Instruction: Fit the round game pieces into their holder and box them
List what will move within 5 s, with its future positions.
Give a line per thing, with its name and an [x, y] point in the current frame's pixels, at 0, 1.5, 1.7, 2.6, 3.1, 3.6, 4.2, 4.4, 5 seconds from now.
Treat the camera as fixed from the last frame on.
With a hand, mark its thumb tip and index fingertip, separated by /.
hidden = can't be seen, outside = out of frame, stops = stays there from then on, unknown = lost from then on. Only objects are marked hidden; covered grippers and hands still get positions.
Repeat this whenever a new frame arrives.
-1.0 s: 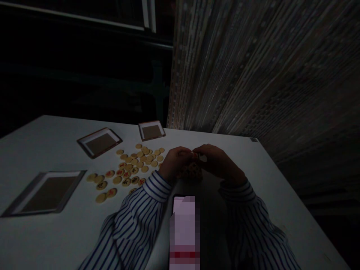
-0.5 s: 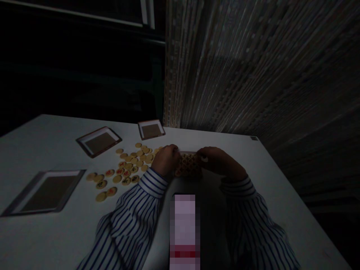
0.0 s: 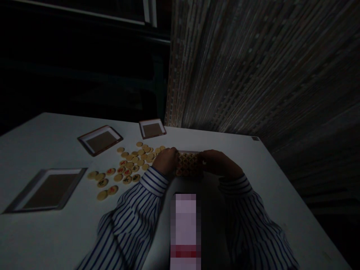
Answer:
left hand: [177, 155]/[177, 153] [176, 158]/[177, 156] [176, 158]/[177, 157] [176, 158]/[178, 156] [173, 152]/[175, 149] [151, 142]/[152, 141] [120, 150]/[123, 149] [130, 157]/[134, 154] [137, 161]/[140, 156]
right hand: [202, 165]/[200, 161] [201, 166]/[199, 163] [201, 166]/[199, 163] [201, 167]/[198, 164] [207, 155]/[205, 155] [209, 152]/[205, 149] [184, 156]/[182, 155] [170, 158]/[168, 155] [150, 159]/[149, 155]

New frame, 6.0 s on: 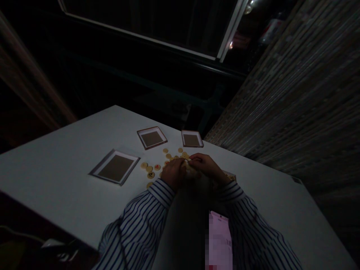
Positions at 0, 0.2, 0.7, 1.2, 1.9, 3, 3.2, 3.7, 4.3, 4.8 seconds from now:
round wooden game piece with red character: [188, 160] [188, 160] [189, 163] [189, 162] [204, 167] [204, 171] [204, 172] hidden hidden hidden
left hand: [183, 167]/[184, 160] [186, 166]/[186, 160] [189, 166]/[189, 162] [190, 165]/[187, 161] [182, 167]/[186, 164] [185, 175]/[187, 171] [185, 175]/[186, 171] [188, 164]/[186, 159] [184, 160]/[186, 159] [188, 162]/[188, 161]
right hand: [189, 162]/[189, 160] [189, 162]/[188, 160] [190, 162]/[189, 161] [190, 165]/[187, 160] [204, 168]/[204, 166] [204, 173]/[205, 167] [204, 173]/[204, 167] [203, 172]/[203, 166] [199, 169]/[198, 164] [185, 171]/[186, 161]

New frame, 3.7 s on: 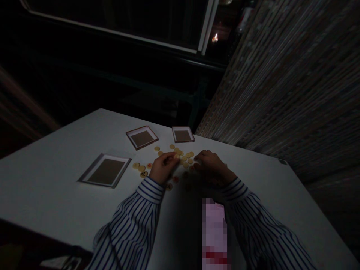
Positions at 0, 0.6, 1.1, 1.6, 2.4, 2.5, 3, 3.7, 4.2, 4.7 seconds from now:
left hand: [179, 159]/[177, 155] [174, 155]/[177, 154] [178, 157]/[179, 156] [169, 153]/[170, 154] [169, 160]/[171, 158] [171, 162]/[173, 159] [176, 166]/[175, 162] [176, 165]/[175, 160] [174, 154]/[174, 151] [175, 155]/[177, 155]
right hand: [195, 165]/[195, 159] [191, 162]/[189, 158] [176, 166]/[177, 156] [180, 166]/[179, 159] [181, 171]/[181, 170] [181, 172]/[181, 170] [185, 167]/[184, 166] [187, 166]/[185, 164] [187, 163]/[186, 162] [183, 162]/[182, 157]

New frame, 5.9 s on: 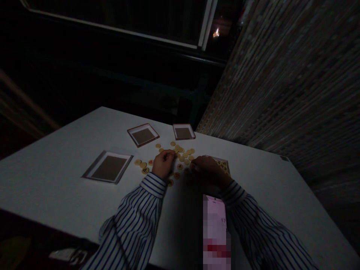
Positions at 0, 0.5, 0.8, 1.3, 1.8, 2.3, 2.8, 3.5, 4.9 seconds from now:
left hand: [174, 153]/[175, 153] [165, 150]/[166, 148] [165, 149]/[166, 149] [164, 150]/[165, 148] [164, 150]/[165, 148] [172, 153]/[169, 145] [173, 152]/[170, 147] [150, 152]/[148, 153] [179, 143]/[180, 137]
right hand: [194, 169]/[194, 167] [177, 161]/[178, 159] [175, 162]/[178, 161] [177, 153]/[175, 150] [176, 152]/[173, 150] [174, 145]/[172, 144] [171, 147]/[169, 146] [177, 147]/[175, 148] [183, 137]/[182, 136]

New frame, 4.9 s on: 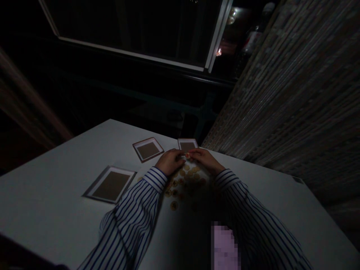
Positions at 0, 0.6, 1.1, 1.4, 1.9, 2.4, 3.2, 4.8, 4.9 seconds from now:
round wooden game piece with red character: [188, 156] [186, 157] [190, 162] [190, 165] hidden hidden hidden hidden hidden
round wooden game piece with red character: hidden hidden hidden hidden hidden [178, 154] [175, 156] [175, 163] [175, 164]
left hand: [185, 160]/[185, 155] [187, 159]/[187, 155] [175, 167]/[178, 163] [176, 170]/[177, 169] [177, 167]/[177, 167] [178, 154]/[178, 154] [175, 152]/[174, 154] [166, 163]/[167, 164] [166, 162]/[168, 163]
right hand: [189, 154]/[188, 153] [187, 155]/[185, 155] [191, 161]/[190, 161] [191, 162]/[189, 163] [192, 163]/[191, 163] [193, 157]/[190, 157] [175, 155]/[175, 153] [175, 164]/[177, 163] [175, 164]/[177, 162]

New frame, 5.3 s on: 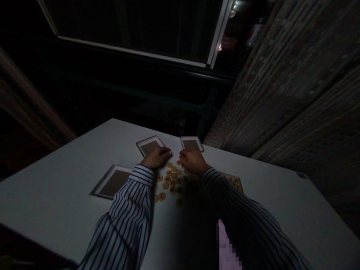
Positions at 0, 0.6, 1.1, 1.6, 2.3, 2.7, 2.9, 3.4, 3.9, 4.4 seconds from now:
round wooden game piece: [170, 153] [173, 151] [170, 156] [174, 162] hidden hidden hidden hidden hidden hidden
round wooden game piece with red character: hidden hidden hidden hidden hidden [170, 164] [169, 154] [170, 151] [170, 149] [176, 150]
left hand: [172, 153]/[172, 152] [172, 151]/[172, 149] [171, 152]/[170, 152] [162, 149]/[163, 148] [160, 153]/[163, 153] [160, 154]/[163, 153] [162, 152]/[165, 152] [173, 154]/[172, 151] [172, 152]/[173, 148] [177, 153]/[178, 150]
right hand: [181, 156]/[180, 155] [174, 156]/[174, 152] [170, 157]/[170, 153] [174, 161]/[173, 161] [171, 166]/[169, 165] [169, 165]/[168, 163] [168, 157]/[167, 156] [172, 149]/[172, 150] [178, 147]/[177, 148] [197, 144]/[195, 145]

